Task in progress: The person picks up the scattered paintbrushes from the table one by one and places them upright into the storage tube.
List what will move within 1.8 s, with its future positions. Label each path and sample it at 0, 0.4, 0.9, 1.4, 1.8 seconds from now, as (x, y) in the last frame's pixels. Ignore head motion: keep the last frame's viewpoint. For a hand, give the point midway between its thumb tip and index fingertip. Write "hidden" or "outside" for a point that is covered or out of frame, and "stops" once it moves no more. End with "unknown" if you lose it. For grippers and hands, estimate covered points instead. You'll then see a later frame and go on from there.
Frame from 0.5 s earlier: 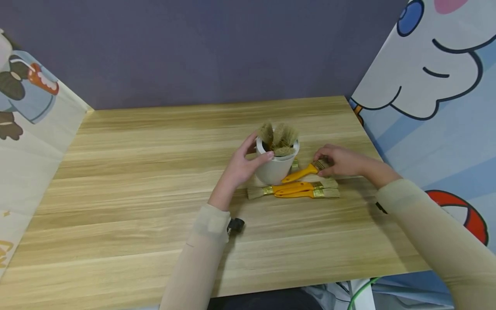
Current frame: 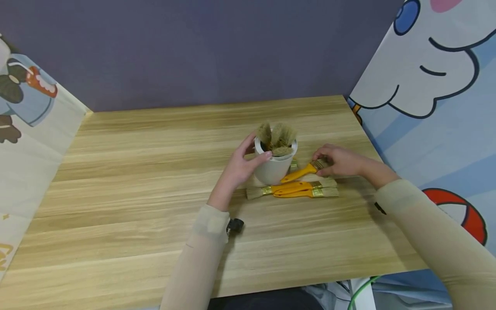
orange-handled paintbrush: (305, 171) (307, 170) (307, 170) (318, 158) (334, 126)
right hand: (317, 168) (319, 169) (320, 169) (334, 153) (342, 121)

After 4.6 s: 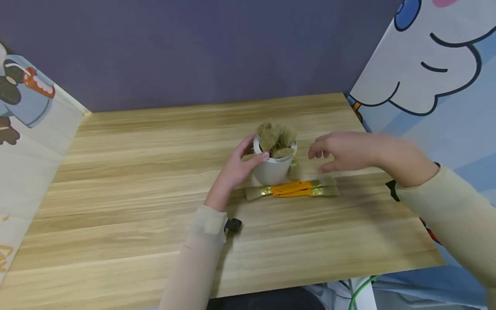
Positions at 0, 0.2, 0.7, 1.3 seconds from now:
orange-handled paintbrush: (308, 184) (308, 184) (307, 183) (322, 161)

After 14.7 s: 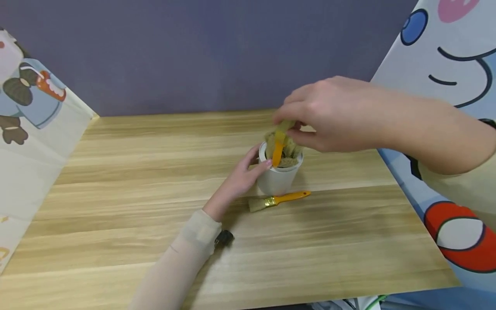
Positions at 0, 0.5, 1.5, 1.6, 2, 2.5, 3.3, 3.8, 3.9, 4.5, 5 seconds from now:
orange-handled paintbrush: (280, 140) (280, 140) (289, 139) (290, 139) (292, 137) (292, 138) (280, 146) (275, 159) (275, 160) (276, 161) (276, 163)
right hand: (287, 133) (289, 128) (303, 126) (304, 126) (308, 125) (309, 124) (292, 135) (278, 149) (280, 146) (285, 152) (291, 153)

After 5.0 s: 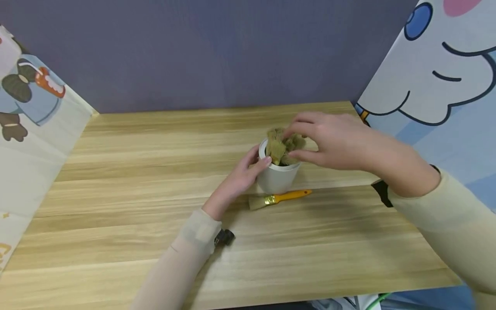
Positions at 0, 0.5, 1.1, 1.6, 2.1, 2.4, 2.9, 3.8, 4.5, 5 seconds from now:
orange-handled paintbrush: (280, 198) (280, 198) (280, 198) (280, 198) (282, 202) (290, 199) (335, 185) (344, 151) (308, 118) (295, 142)
right hand: (290, 151) (296, 162) (309, 160) (312, 165) (299, 203) (307, 200) (347, 185) (339, 139) (316, 102) (299, 128)

